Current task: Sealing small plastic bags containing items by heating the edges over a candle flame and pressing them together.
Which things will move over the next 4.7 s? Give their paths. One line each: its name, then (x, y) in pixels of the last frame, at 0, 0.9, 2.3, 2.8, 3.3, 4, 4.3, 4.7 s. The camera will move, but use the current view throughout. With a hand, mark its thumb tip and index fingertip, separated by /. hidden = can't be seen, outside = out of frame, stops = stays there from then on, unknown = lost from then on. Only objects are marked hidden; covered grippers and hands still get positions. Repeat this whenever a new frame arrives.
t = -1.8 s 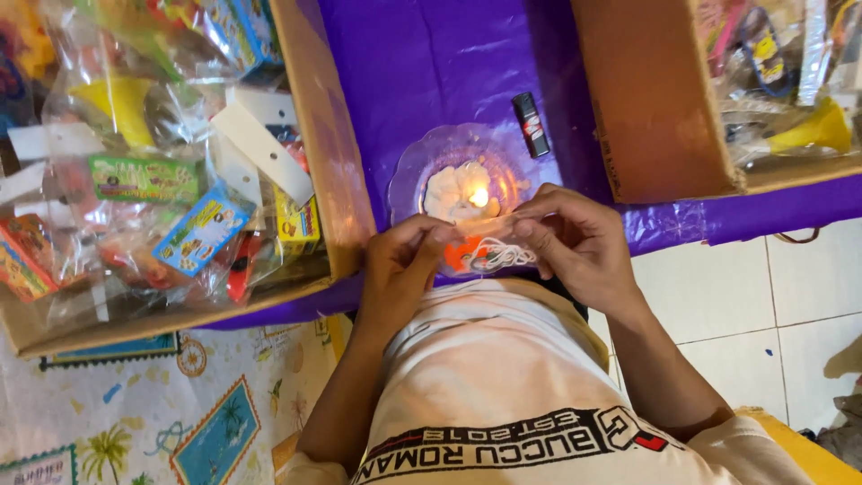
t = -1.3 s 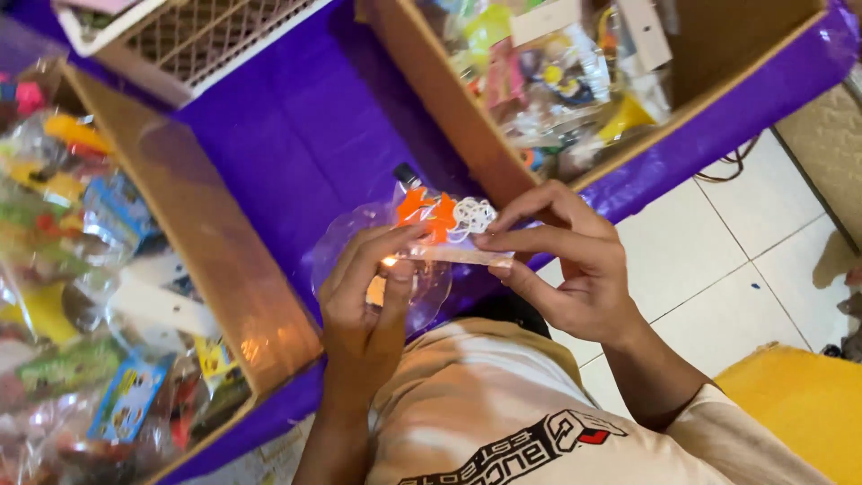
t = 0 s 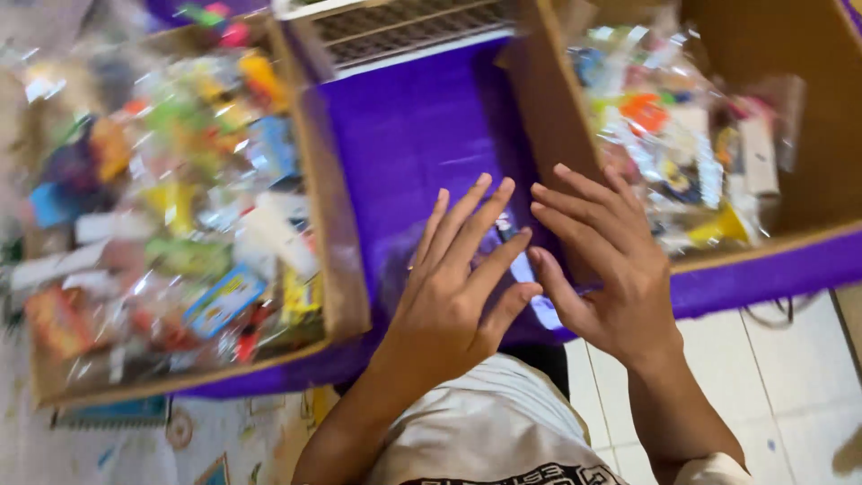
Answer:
clear bag with green toy box: (186, 256) (186, 256) (149, 233) (360, 293) (392, 269) (245, 238) (152, 242) (145, 240)
left hand: (538, 285)/(532, 238) (79, 399)/(31, 373) (106, 327)/(55, 323) (237, 327)/(244, 325) (278, 300)/(260, 253) outside outside (74, 387)/(80, 374)
right hand: (540, 245)/(530, 213) (190, 355)/(129, 298) (100, 268)/(106, 252) (345, 352)/(335, 245) (383, 300)/(390, 252) (217, 289)/(214, 254) (122, 307)/(100, 272) (126, 389)/(106, 403)

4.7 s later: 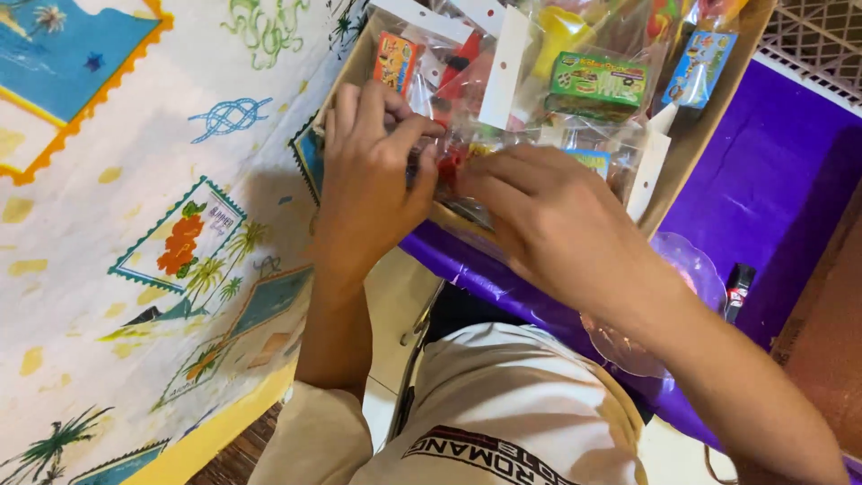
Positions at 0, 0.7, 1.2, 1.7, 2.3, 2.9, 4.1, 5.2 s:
clear bag with red, blue and yellow toy: hidden hidden hidden hidden (532, 92) (545, 138) (535, 163) (611, 327)
clear bag with red toy skateboard: (461, 61) (461, 61) (454, 75) (460, 43) (502, 34) (524, 67) (567, 23) hidden
clear bag with orange toy box: (393, 65) (393, 65) (393, 65) (404, 65) (390, 55) (389, 90) stops
left hand: (430, 141)/(428, 130) (378, 122)/(401, 83) (396, 114)/(393, 79) (401, 107)/(380, 66) (415, 125)/(403, 85) (511, 149)/(507, 149) (497, 175)/(507, 174) (669, 299)/(692, 271)
right hand: (493, 195)/(466, 190) (452, 122)/(452, 92) (442, 148)/(469, 115) (478, 63)/(473, 67) (591, 16)/(598, 13) (606, 66)/(616, 62) (620, 56)/(624, 65) (686, 330)/(693, 326)

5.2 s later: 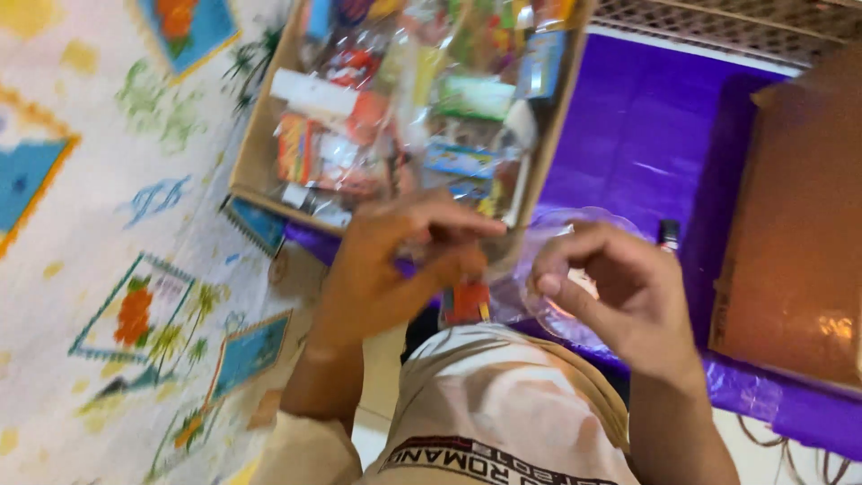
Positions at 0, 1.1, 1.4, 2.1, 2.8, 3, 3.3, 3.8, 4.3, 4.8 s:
clear bag with red, blue and yellow toy: (467, 294) (655, 329) (628, 325) (592, 318) (600, 337) (597, 346) (603, 341) (595, 332) (601, 334) (602, 329)
left hand: (488, 258)/(501, 231) (675, 312)/(681, 311) (653, 297)/(660, 296) (609, 292)/(609, 286) (614, 294)/(619, 298) (609, 304)/(617, 304) (622, 293)/(629, 291) (613, 286)/(621, 281) (619, 290)/(627, 280) (607, 294)/(611, 279)
right hand: (541, 283)/(547, 278) (727, 349)/(726, 318) (686, 328)/(689, 313) (629, 308)/(629, 297) (648, 324)/(648, 312) (648, 328)/(648, 312) (644, 315)/(648, 300) (661, 330)/(676, 296) (674, 322)/(675, 300) (657, 328)/(666, 296)

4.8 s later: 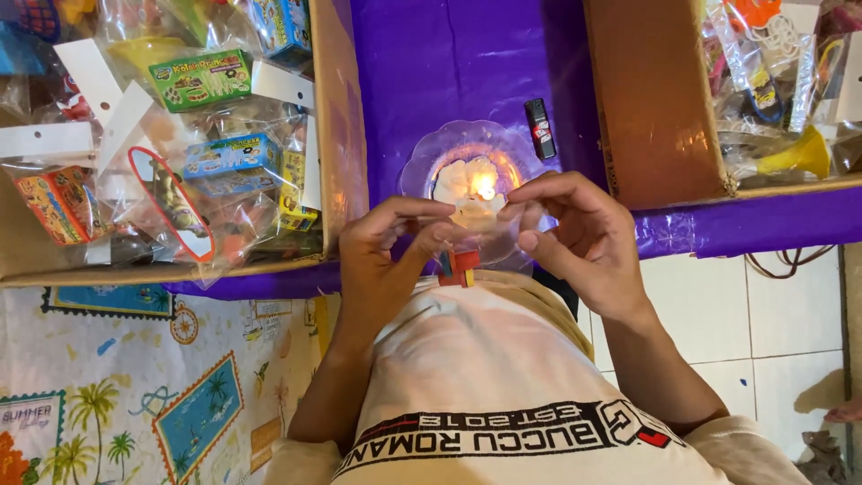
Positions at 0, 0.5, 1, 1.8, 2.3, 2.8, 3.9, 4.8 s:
clear bag with red, blue and yellow toy: (463, 259) (470, 276) (463, 264) (461, 283) (473, 284) (461, 274) (471, 247) (473, 237)
left hand: (449, 223)/(450, 204) (477, 235)/(481, 235) (461, 243)/(462, 244) (453, 241)/(456, 239) (475, 254)/(476, 245) (451, 249)/(456, 254) (441, 210)/(435, 185) (451, 218)/(452, 203)
right hand: (517, 233)/(514, 196) (483, 248)/(486, 230) (497, 251)/(501, 239) (526, 240)/(522, 241) (496, 268)/(494, 244) (515, 250)/(519, 249) (546, 214)/(554, 214) (535, 216)/(532, 201)

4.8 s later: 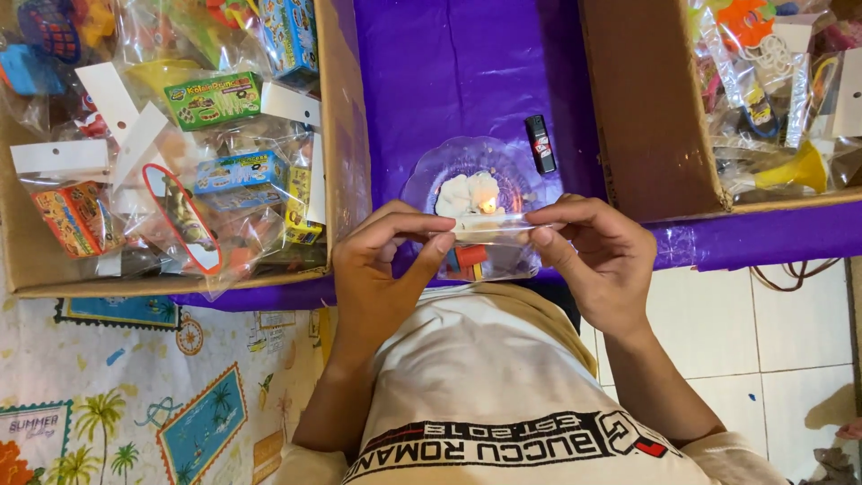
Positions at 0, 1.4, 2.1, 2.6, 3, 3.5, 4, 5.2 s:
clear bag with red, blue and yellow toy: (473, 252) (469, 255) (469, 253) (470, 257) (476, 267) (469, 284) stops
left hand: (451, 233)/(452, 219) (444, 232)/(449, 211) (451, 235)/(452, 223) (456, 237)/(454, 230) (468, 250)/(464, 220) (476, 259)/(473, 249) (468, 262)/(461, 264) (458, 255)/(454, 245)
right hand: (534, 231)/(531, 216) (524, 233)/(532, 215) (522, 232)/(531, 217) (532, 235)/(533, 211) (502, 240)/(502, 228) (474, 262)/(475, 260) (501, 271)/(504, 267) (541, 245)/(532, 246)

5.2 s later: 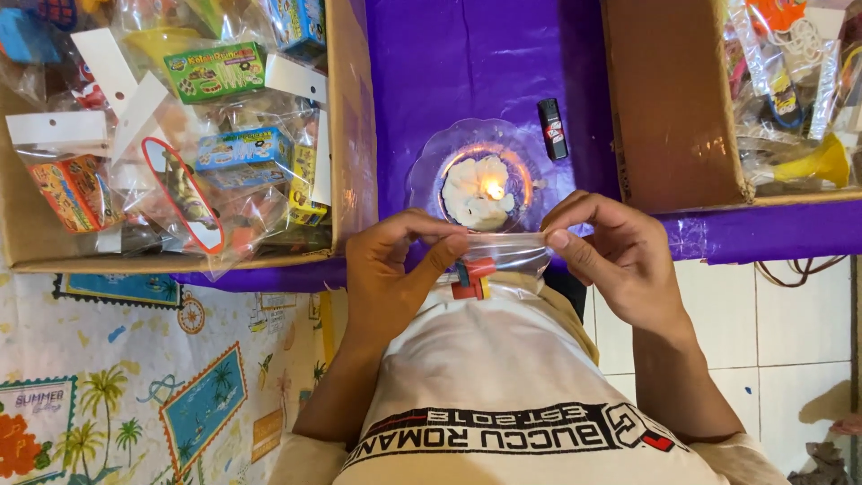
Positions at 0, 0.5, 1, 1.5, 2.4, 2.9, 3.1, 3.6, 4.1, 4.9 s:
clear bag with red, blue and yellow toy: (475, 271) (479, 251) (484, 244) (485, 241) (480, 253) (484, 249) (482, 250) (483, 250) (479, 267) (474, 269)
left hand: (467, 241)/(464, 230) (461, 232)/(464, 221) (474, 244)/(470, 221) (466, 237)/(470, 231) (468, 249)/(445, 177) (474, 240)/(477, 229) (473, 243)/(474, 219) (490, 254)/(481, 230) (482, 254)/(480, 247) (466, 251)/(468, 231)
right hand: (553, 233)/(543, 234) (550, 221)/(548, 222) (538, 235)/(542, 215) (535, 225)/(537, 216) (524, 245)/(523, 231) (503, 250)/(504, 233) (515, 236)/(518, 223) (519, 243)/(526, 226) (510, 253)/(515, 247) (543, 253)/(534, 242)

